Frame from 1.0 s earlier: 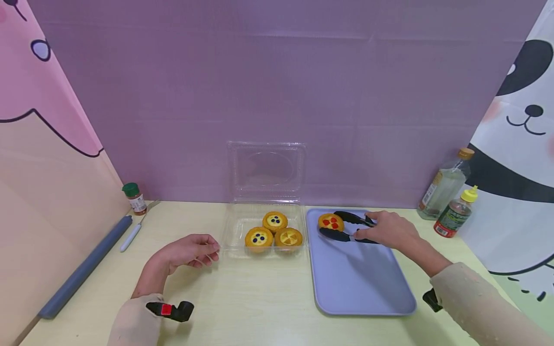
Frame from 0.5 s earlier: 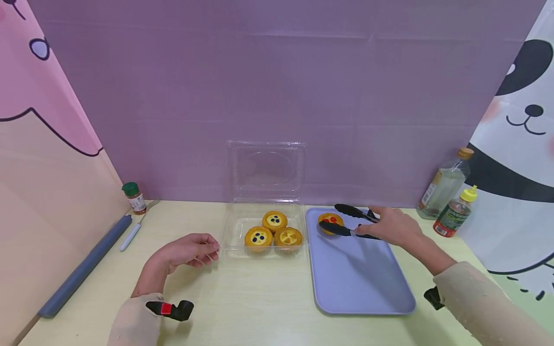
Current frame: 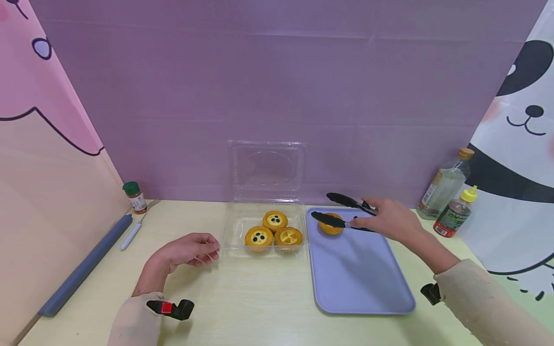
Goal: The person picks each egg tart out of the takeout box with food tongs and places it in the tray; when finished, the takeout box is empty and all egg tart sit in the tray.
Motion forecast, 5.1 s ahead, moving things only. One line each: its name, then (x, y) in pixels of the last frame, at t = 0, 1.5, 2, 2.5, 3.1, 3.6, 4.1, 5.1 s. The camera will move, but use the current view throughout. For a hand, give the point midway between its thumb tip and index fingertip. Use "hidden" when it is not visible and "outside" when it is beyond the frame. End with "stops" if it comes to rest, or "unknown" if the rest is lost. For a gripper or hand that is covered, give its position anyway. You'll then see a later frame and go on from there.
black-tipped food tongs: (351, 213) (299, 219) (298, 219) (296, 219) (293, 221) (292, 219) (293, 219) (294, 212)
egg tart with blueberries: (274, 221) (274, 221) (274, 221) (274, 221) (272, 219) (271, 218) (272, 217) (272, 208)
right hand: (346, 210) (292, 213) (290, 214) (289, 213) (287, 217) (286, 215) (287, 216) (289, 210)

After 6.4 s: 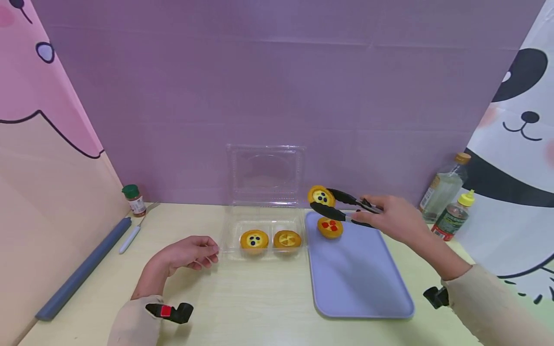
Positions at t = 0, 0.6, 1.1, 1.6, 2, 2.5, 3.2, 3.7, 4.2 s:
black-tipped food tongs: (350, 208) (382, 218) (386, 227) (385, 233) stops
egg tart with blueberries: (321, 197) (354, 207) (361, 217) (361, 226) stops
right hand: (346, 205) (377, 215) (381, 225) (377, 229) stops

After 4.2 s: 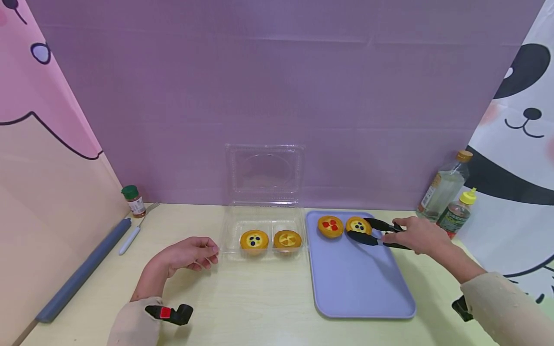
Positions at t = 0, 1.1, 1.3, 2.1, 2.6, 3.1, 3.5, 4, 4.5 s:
black-tipped food tongs: (383, 234) (387, 224) (384, 221) (349, 219) (334, 226) (321, 232) (315, 230) (313, 229) (306, 230)
right hand: (378, 229) (380, 219) (378, 217) (346, 215) (330, 221) (317, 226) (311, 225) (308, 223) (300, 224)

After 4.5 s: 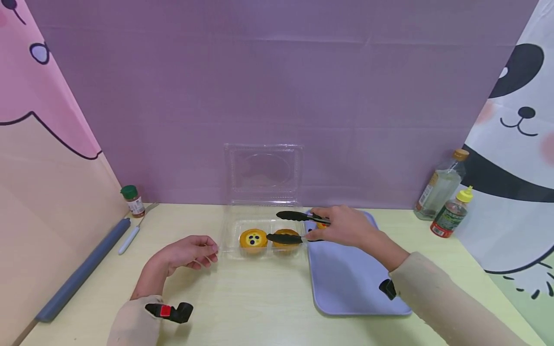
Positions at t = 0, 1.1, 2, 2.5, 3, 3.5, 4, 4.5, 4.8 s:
black-tipped food tongs: (306, 228) (285, 227) (272, 230) (272, 233) (271, 230) (274, 227) (287, 218) (318, 216) (338, 223)
egg tart with blueberries: (253, 239) (248, 236) (249, 232) (250, 232) (250, 230) (253, 225) (263, 214) (293, 211) (310, 216)
right hand: (299, 222) (277, 223) (264, 224) (263, 226) (263, 225) (268, 223) (283, 216) (316, 215) (334, 221)

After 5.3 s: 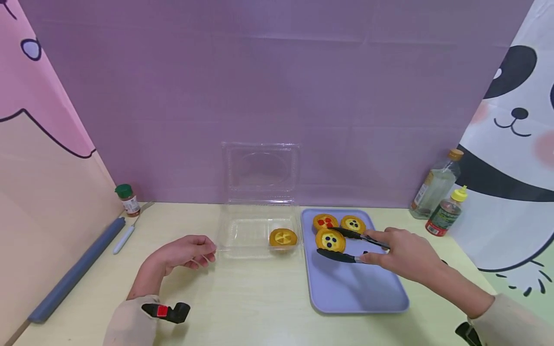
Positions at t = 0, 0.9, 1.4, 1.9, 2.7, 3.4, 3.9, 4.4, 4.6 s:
black-tipped food tongs: (358, 248) (358, 258) (359, 258) (358, 257) (355, 247) (310, 229) (294, 230) stops
egg tart with blueberries: (331, 241) (332, 253) stops
right hand: (351, 244) (351, 254) (351, 254) (352, 252) (349, 242) (304, 223) (288, 224) stops

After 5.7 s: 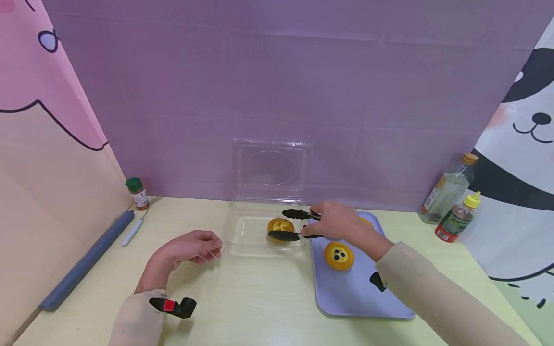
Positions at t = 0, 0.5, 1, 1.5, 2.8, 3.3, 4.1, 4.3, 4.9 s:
black-tipped food tongs: (304, 225) (301, 230) (299, 228) (303, 222) (390, 233) (401, 256) (399, 264) stops
egg tart with yellow fruit pieces: (280, 229) (280, 230) (278, 228) (279, 220) (359, 222) (371, 246) (371, 254) stops
right hand: (297, 220) (295, 225) (293, 223) (296, 218) (384, 232) (394, 254) (391, 262) stops

